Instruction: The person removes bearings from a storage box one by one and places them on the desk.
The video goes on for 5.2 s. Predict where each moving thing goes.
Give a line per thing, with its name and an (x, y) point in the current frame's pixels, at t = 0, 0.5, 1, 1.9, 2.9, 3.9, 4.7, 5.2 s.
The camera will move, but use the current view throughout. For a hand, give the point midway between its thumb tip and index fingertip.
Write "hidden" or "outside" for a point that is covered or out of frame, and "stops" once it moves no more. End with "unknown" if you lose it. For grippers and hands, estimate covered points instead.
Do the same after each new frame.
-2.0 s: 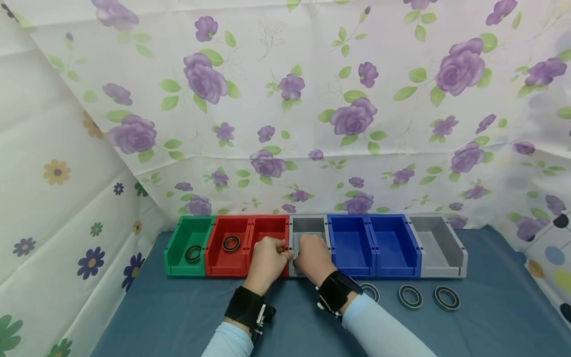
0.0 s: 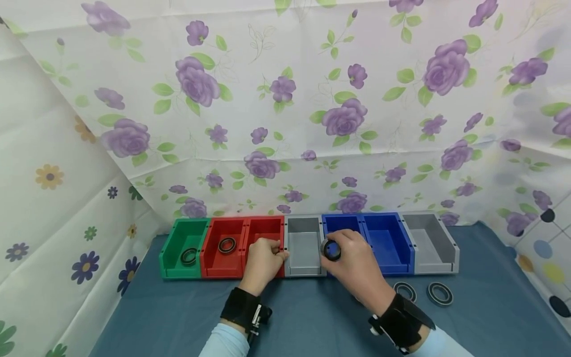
black and silver ball bearing: (332, 250) (338, 275) (336, 291) stops
right hand: (319, 246) (325, 271) (325, 288) (322, 294) (321, 291) (343, 239) (355, 242) (360, 246)

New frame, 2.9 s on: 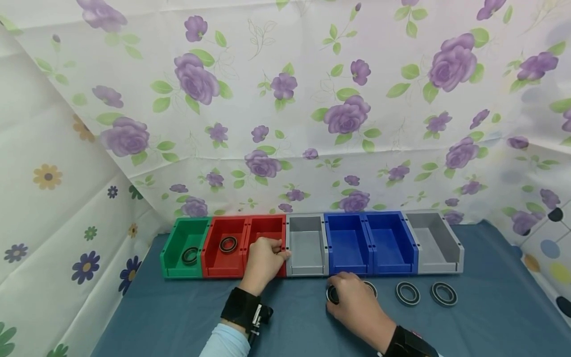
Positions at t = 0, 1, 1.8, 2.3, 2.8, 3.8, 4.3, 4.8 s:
left hand: (284, 245) (284, 245) (284, 245) (284, 246) (264, 235) (261, 234) (272, 237) (275, 244)
right hand: (323, 291) (345, 239) (357, 242) (362, 245) stops

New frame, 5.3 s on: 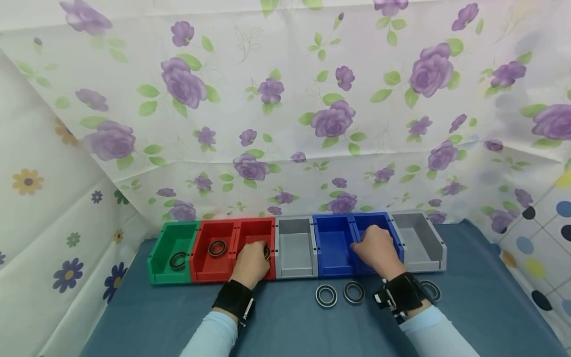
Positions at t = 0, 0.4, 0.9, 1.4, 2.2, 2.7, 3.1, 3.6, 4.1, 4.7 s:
black and silver ball bearing: (265, 252) (264, 252) (255, 237) (265, 247) (284, 278) (292, 291) (295, 296) stops
left hand: (264, 251) (263, 251) (259, 230) (269, 242) (289, 274) (296, 286) (298, 291) stops

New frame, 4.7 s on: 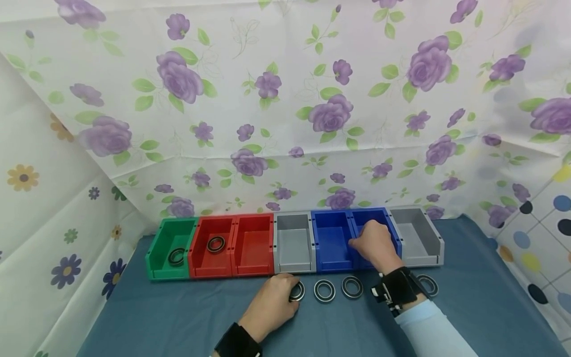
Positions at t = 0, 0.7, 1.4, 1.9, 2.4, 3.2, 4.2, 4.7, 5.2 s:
left hand: (295, 288) (290, 272) (235, 229) (222, 229) (222, 235) (224, 239) (224, 246) (224, 251) (219, 244)

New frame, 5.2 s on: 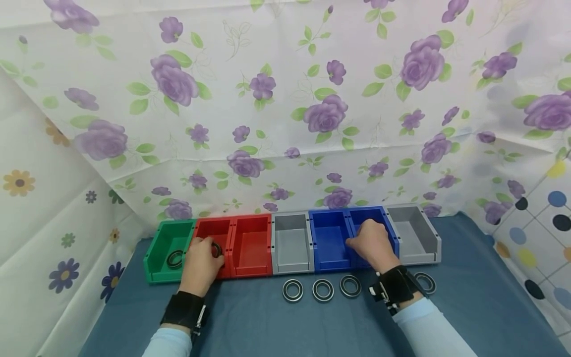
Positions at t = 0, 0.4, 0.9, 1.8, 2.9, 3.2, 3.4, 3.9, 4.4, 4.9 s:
black and silver ball bearing: (216, 250) (208, 243) (211, 234) (236, 252) (257, 285) (258, 286) (259, 289) stops
left hand: (217, 246) (211, 237) (216, 229) (240, 248) (261, 279) (262, 282) (264, 284) (264, 290) stops

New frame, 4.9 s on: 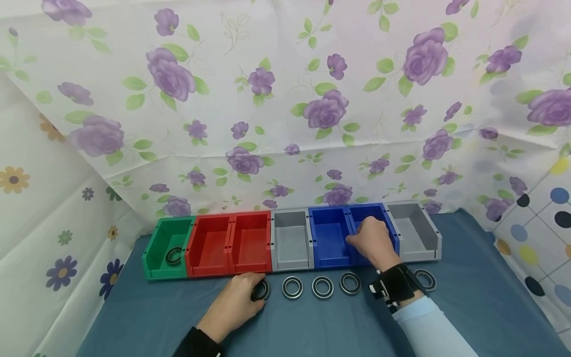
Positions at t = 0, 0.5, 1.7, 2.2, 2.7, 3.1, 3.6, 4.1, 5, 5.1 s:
left hand: (264, 287) (262, 287) (218, 237) (199, 234) (185, 233) (182, 233) (180, 238) (182, 245) (182, 252) (183, 250)

